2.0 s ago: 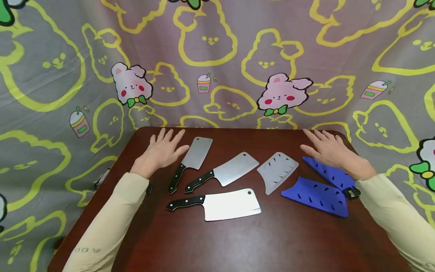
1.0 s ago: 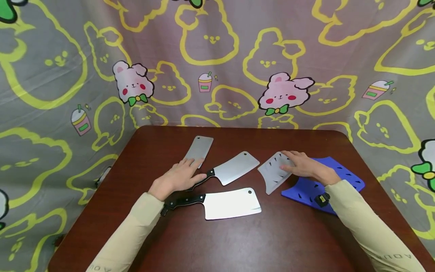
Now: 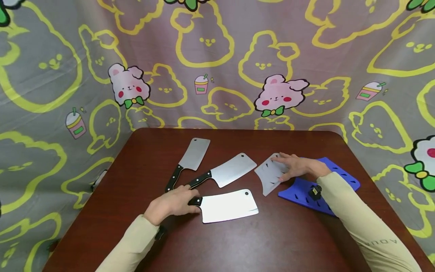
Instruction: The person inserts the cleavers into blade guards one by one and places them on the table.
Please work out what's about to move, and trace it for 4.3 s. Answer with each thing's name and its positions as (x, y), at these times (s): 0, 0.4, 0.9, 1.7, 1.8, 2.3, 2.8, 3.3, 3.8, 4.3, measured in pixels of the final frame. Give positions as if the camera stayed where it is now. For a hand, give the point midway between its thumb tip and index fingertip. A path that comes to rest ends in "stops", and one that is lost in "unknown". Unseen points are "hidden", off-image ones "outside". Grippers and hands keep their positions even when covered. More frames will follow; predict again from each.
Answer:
black-handled steel cleaver: (216, 207) (217, 207) (218, 206) (222, 201) (223, 198) (225, 189) (219, 169) (214, 158) (212, 152) (210, 145)
translucent white blade guard: (273, 172) (272, 172) (269, 172) (269, 172) (270, 172) (269, 172) (270, 167) (276, 157) (283, 146) (286, 142)
left hand: (199, 204) (195, 204) (196, 201) (203, 193) (204, 192) (206, 186) (195, 171) (191, 161) (190, 156) (183, 152)
right hand: (275, 169) (276, 170) (272, 170) (274, 169) (274, 169) (273, 170) (276, 164) (283, 148) (301, 129) (310, 125)

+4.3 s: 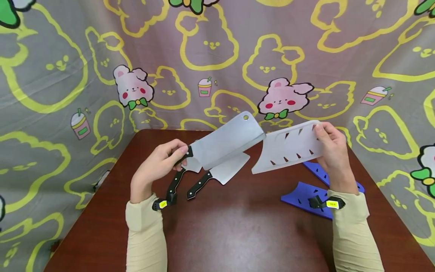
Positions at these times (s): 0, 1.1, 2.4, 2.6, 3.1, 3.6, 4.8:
black-handled steel cleaver: (214, 147) (218, 146) (222, 143) (226, 145) (233, 153) (226, 164) (229, 162)
translucent white blade guard: (290, 146) (296, 140) (298, 137) (302, 137) (311, 140) (302, 148) (306, 145)
left hand: (187, 154) (192, 153) (200, 153) (205, 164) (216, 166) (210, 172) (198, 166)
right hand: (315, 128) (325, 125) (329, 124) (333, 123) (343, 125) (329, 125) (336, 124)

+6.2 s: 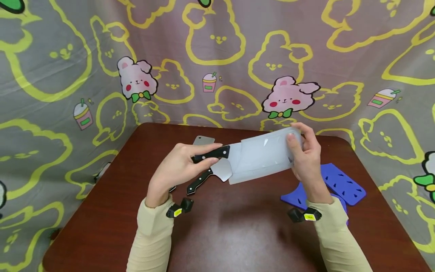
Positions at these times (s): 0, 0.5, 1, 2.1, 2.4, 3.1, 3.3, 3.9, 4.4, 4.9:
black-handled steel cleaver: (246, 159) (250, 158) (250, 158) (242, 172) (241, 174) (244, 188) stops
translucent white blade guard: (268, 154) (270, 153) (269, 153) (255, 168) (254, 171) (254, 181) stops
blue slotted blade guard: (301, 198) (301, 198) (301, 198) (301, 198) (301, 198) (301, 198) (301, 198) (301, 198) (301, 198) (319, 207)
left hand: (218, 154) (223, 155) (224, 156) (221, 176) (220, 179) (226, 178) (219, 178) (205, 175) (205, 180) (203, 182)
right hand: (291, 130) (291, 131) (291, 135) (265, 154) (263, 157) (265, 161) (271, 167) (294, 188) (310, 198) (318, 201)

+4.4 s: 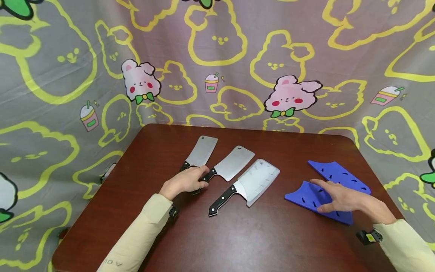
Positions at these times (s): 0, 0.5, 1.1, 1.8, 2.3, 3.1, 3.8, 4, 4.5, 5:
black-handled steel cleaver: (227, 168) (227, 167) (225, 167) (224, 157) (231, 147) (239, 137) (238, 136) (239, 135) (240, 133) (241, 131)
blue slotted blade guard: (320, 201) (320, 202) (313, 194) (308, 184) (305, 167) (320, 149) (322, 143) stops
left hand: (208, 179) (206, 182) (201, 184) (205, 161) (207, 147) (199, 139) stops
right hand: (313, 197) (322, 200) (318, 193) (313, 176) (314, 149) (349, 129) (354, 125) stops

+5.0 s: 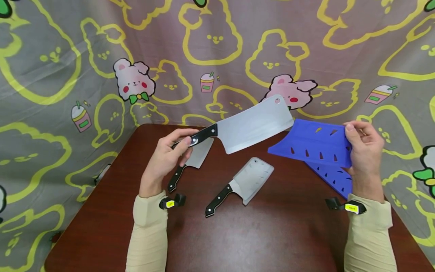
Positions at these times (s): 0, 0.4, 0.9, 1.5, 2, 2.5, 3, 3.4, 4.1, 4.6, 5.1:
black-handled steel cleaver: (236, 131) (236, 133) (235, 135) (230, 145) (237, 165) (237, 163) (242, 173) (245, 174) (248, 164) (245, 165) (252, 164)
blue slotted blade guard: (317, 143) (318, 143) (318, 145) (318, 152) (324, 160) (320, 155) (326, 160) (323, 163) (328, 155) (324, 154) (317, 154)
left hand: (194, 138) (195, 139) (192, 141) (186, 148) (194, 161) (208, 164) (216, 174) (216, 172) (210, 158) (208, 157) (214, 157)
right hand: (349, 125) (352, 124) (351, 125) (347, 127) (354, 131) (353, 129) (357, 130) (350, 133) (355, 129) (349, 128) (342, 128)

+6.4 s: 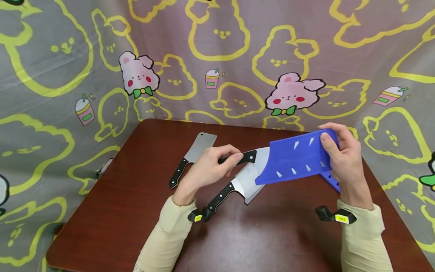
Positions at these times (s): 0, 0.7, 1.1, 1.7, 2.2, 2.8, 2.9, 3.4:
black-handled steel cleaver: (268, 162) (257, 171) (231, 165) (219, 167) (219, 172) stops
blue slotted blade guard: (298, 156) (280, 165) (250, 157) (229, 161) (229, 165) stops
left hand: (241, 160) (228, 172) (204, 171) (199, 174) (192, 172) (180, 164) (180, 166) (179, 169)
right hand: (320, 133) (302, 146) (295, 165) (304, 181) (321, 178) (339, 181) (340, 182) (347, 184)

